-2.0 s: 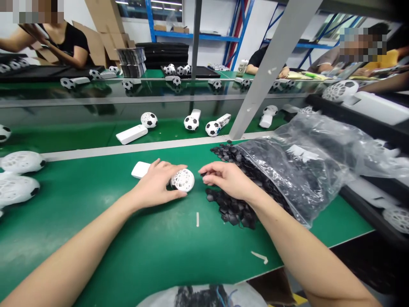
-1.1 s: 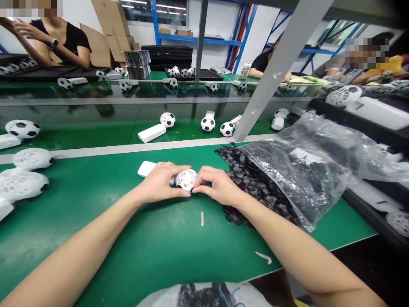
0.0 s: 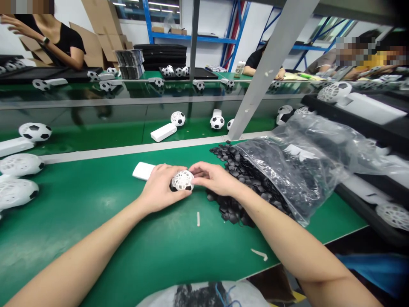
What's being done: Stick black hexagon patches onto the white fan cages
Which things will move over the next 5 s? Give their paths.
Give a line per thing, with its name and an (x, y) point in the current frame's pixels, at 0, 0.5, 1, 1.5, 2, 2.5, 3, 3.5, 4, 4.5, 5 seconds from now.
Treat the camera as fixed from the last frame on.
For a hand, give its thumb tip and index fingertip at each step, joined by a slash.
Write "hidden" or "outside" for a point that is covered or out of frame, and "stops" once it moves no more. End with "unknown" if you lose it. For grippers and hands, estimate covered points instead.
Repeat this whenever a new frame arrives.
left hand: (190, 191)/(187, 171) (183, 198)/(198, 175) (178, 198)/(196, 177) (179, 198)/(196, 175) (180, 199)/(196, 176) (190, 196)/(195, 178) (190, 196)/(191, 178) (179, 200)/(188, 177) (175, 204)/(187, 180) (180, 201)/(187, 181) (183, 196)/(187, 184)
right hand: (194, 181)/(191, 174) (213, 184)/(212, 184) (198, 185)/(195, 186) (203, 181)/(194, 181) (204, 179)/(200, 183) (191, 191)/(192, 193) (201, 183)/(201, 181) (206, 184)/(206, 183) (191, 191)/(185, 191) (192, 188)/(189, 189) (184, 194)/(190, 191)

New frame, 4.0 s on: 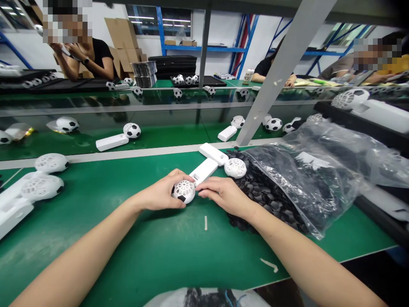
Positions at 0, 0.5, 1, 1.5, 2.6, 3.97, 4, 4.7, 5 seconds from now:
white soccer-ball handheld fan: (189, 187) (190, 187) (190, 188) (190, 189) (228, 133) hidden hidden hidden hidden
white soccer-ball handheld fan: (11, 135) (11, 135) (11, 135) (11, 135) (11, 135) (11, 135) (11, 135) (140, 134) (114, 169)
left hand: (184, 205)/(196, 183) (189, 203)/(197, 184) (192, 198)/(196, 186) (193, 197)/(196, 187) (221, 150)/(235, 142) (119, 156)/(114, 136) (122, 148)/(117, 127) (151, 156)/(160, 146) (116, 191)/(132, 186)
right hand: (200, 193)/(194, 193) (201, 191)/(198, 192) (193, 196)/(199, 193) (194, 195)/(197, 195) (239, 183)/(233, 176) (226, 174)/(225, 181) (225, 174)/(224, 182) (218, 178)/(213, 181) (218, 181)/(215, 183)

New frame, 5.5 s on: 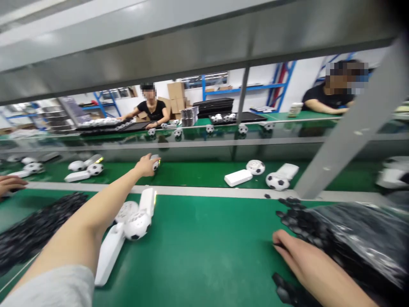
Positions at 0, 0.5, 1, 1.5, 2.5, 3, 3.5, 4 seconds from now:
white soccer-ball handheld fan: (155, 162) (238, 232) (247, 258) (280, 301) (275, 280) (265, 277) (261, 276) (269, 282)
black hexagon patch: (273, 240) (274, 237) (278, 240) (258, 275) hidden hidden hidden hidden
left hand: (155, 176)/(161, 161) (211, 247)/(216, 215) (228, 255)/(218, 221) (261, 300)/(256, 240) (230, 254)/(245, 231) (227, 250)/(250, 233) (264, 283)/(250, 235) (259, 273)/(253, 240)
right hand: (277, 244)/(278, 252) (280, 238)/(275, 240) (284, 242)/(281, 245) (260, 285)/(262, 289) (292, 250)/(292, 251) (274, 264)/(269, 267) (262, 269)/(260, 272) (254, 264)/(258, 253)

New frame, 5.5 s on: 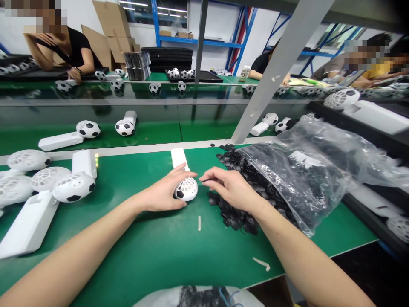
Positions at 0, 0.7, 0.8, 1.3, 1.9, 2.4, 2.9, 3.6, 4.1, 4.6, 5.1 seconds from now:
white soccer-ball handheld fan: (78, 180) (78, 180) (78, 180) (78, 180) (78, 180) (78, 180) (78, 180) (78, 180) (78, 180) (90, 186) (184, 181)
white soccer-ball handheld fan: (185, 183) (187, 185) (187, 185) (186, 183) (185, 181) (183, 180) (183, 181) (183, 181) (180, 119) (225, 116) (225, 116)
left hand: (184, 203)/(197, 176) (193, 197)/(198, 185) (191, 199)/(198, 183) (183, 201)/(194, 180) (189, 195)/(191, 179) (191, 191)/(191, 179) (188, 192)/(191, 179) (186, 192)/(191, 180) (184, 136)/(180, 118) (91, 204)/(108, 181) (196, 191)/(185, 164)
right hand: (206, 183)/(202, 184) (196, 192)/(201, 189) (207, 187)/(209, 180) (209, 184)/(206, 185) (193, 189)/(190, 192) (190, 187)/(191, 188) (190, 188)/(191, 188) (189, 189)/(192, 191) (212, 164)/(214, 165) (227, 176)/(224, 178) (208, 178)/(202, 178)

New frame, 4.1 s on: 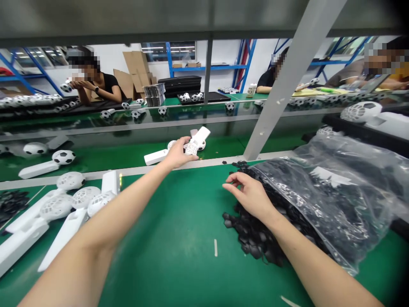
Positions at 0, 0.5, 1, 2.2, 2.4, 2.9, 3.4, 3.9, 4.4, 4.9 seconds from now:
white soccer-ball handheld fan: (105, 197) (117, 205) (199, 202) (200, 202) (198, 203) (196, 203) stops
white soccer-ball handheld fan: (194, 145) (234, 141) (234, 141) (234, 141) (234, 141) (234, 141) (234, 141) (234, 141) hidden hidden
left hand: (197, 157)/(193, 141) (116, 222)/(130, 200) (211, 212)/(199, 184) (207, 216)/(203, 192) (205, 217)/(202, 190) (200, 215)/(200, 188) (188, 216)/(203, 192) (188, 216)/(204, 193) (185, 208)/(206, 192) (207, 223)/(204, 192)
right hand: (226, 185)/(228, 185) (242, 196)/(240, 198) (222, 199)/(216, 199) (203, 213)/(204, 193) (203, 215)/(203, 194) (222, 162)/(223, 161) (221, 156)/(222, 153) (218, 151)/(221, 150) (218, 193)/(220, 194) (214, 210)/(207, 208)

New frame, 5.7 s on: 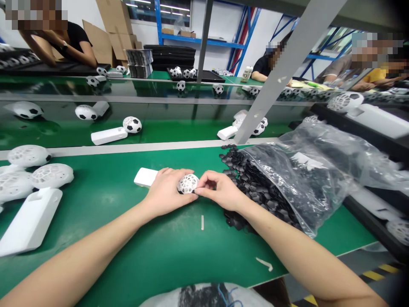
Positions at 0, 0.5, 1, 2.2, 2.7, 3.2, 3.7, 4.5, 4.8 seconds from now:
white soccer-ball handheld fan: (185, 183) (186, 185) (186, 184) (187, 185) (189, 186) (189, 187) (188, 188) (167, 115) (167, 115)
white soccer-ball handheld fan: (91, 111) (91, 111) (91, 111) (91, 111) (91, 111) (91, 111) (91, 111) (153, 108) (147, 113)
left hand: (196, 195)/(194, 174) (196, 200)/(193, 172) (183, 200)/(199, 179) (194, 207)/(196, 183) (181, 203)/(201, 183) (196, 201)/(200, 185) (192, 197)/(196, 185) (159, 114)/(156, 112) (152, 118)/(148, 113)
right hand: (195, 191)/(199, 191) (214, 195)/(214, 192) (205, 191)/(200, 191) (214, 207)/(211, 205) (214, 187)/(208, 192) (197, 193)/(197, 195) (194, 191)/(198, 190) unknown

